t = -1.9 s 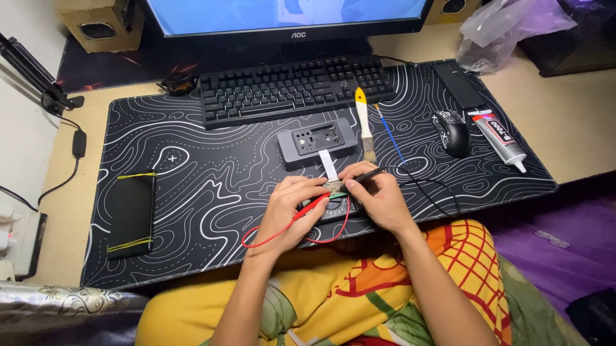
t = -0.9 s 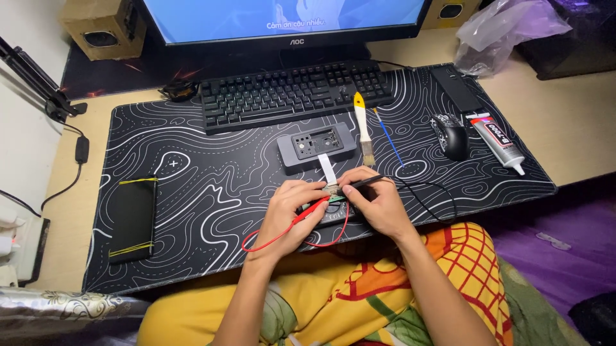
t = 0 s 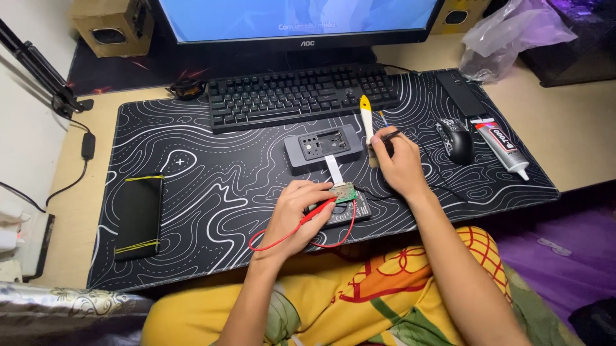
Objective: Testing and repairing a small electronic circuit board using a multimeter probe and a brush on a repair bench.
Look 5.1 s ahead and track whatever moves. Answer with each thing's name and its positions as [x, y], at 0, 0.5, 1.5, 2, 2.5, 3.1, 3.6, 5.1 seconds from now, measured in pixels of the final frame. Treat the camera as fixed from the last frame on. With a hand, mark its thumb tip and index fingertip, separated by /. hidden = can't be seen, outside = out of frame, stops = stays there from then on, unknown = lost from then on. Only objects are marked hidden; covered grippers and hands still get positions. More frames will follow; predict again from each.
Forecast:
black multimeter probe: [390, 136] [391, 148] [374, 175] stops
right hand: [371, 140]/[372, 145] [372, 147]/[372, 149] [352, 180]/[351, 184] stops

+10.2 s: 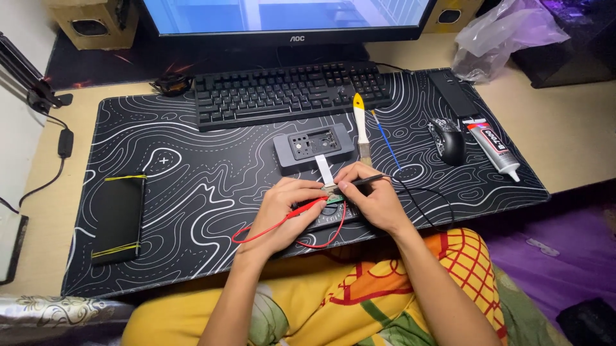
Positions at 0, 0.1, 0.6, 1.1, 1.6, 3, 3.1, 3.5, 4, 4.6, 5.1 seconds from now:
black multimeter probe: [368, 180] [368, 178] [366, 180] [367, 179] [368, 179] [379, 128] [380, 127] [379, 129] [385, 132] [370, 169] [367, 170]
right hand: [339, 182]/[344, 191] [341, 181]/[345, 190] [338, 183]/[343, 191] [340, 182]/[344, 190] [340, 182]/[344, 190] [357, 124]/[361, 131] [357, 126]/[361, 132] [357, 128]/[361, 135] [361, 129]/[364, 135] [341, 173]/[346, 182] [342, 173]/[346, 183]

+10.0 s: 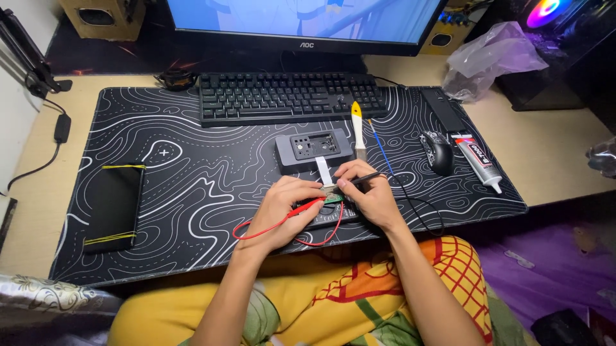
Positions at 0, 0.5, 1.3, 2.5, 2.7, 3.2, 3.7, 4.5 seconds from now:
black multimeter probe: [364, 178] [364, 178] [366, 177] [380, 135] [379, 133] [377, 142] stops
right hand: [337, 182]/[341, 188] [336, 182]/[341, 189] [338, 180]/[341, 187] [369, 129]/[363, 141] [369, 128]/[364, 141] [360, 139]/[356, 146] stops

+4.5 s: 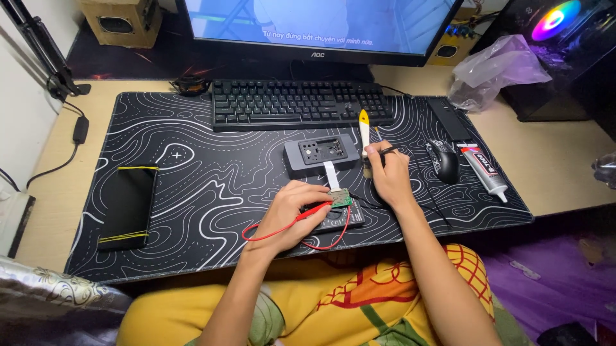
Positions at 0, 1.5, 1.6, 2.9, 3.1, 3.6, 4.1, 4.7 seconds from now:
black multimeter probe: [385, 151] [376, 182] [376, 183] [383, 141] [381, 141] [383, 145] [388, 153] [377, 176]
right hand: [366, 148]/[365, 155] [354, 183]/[351, 190] [352, 184]/[349, 190] [369, 139]/[367, 148] [366, 139]/[366, 147] [367, 144]/[364, 148] [368, 151]/[366, 155] [354, 178]/[354, 183]

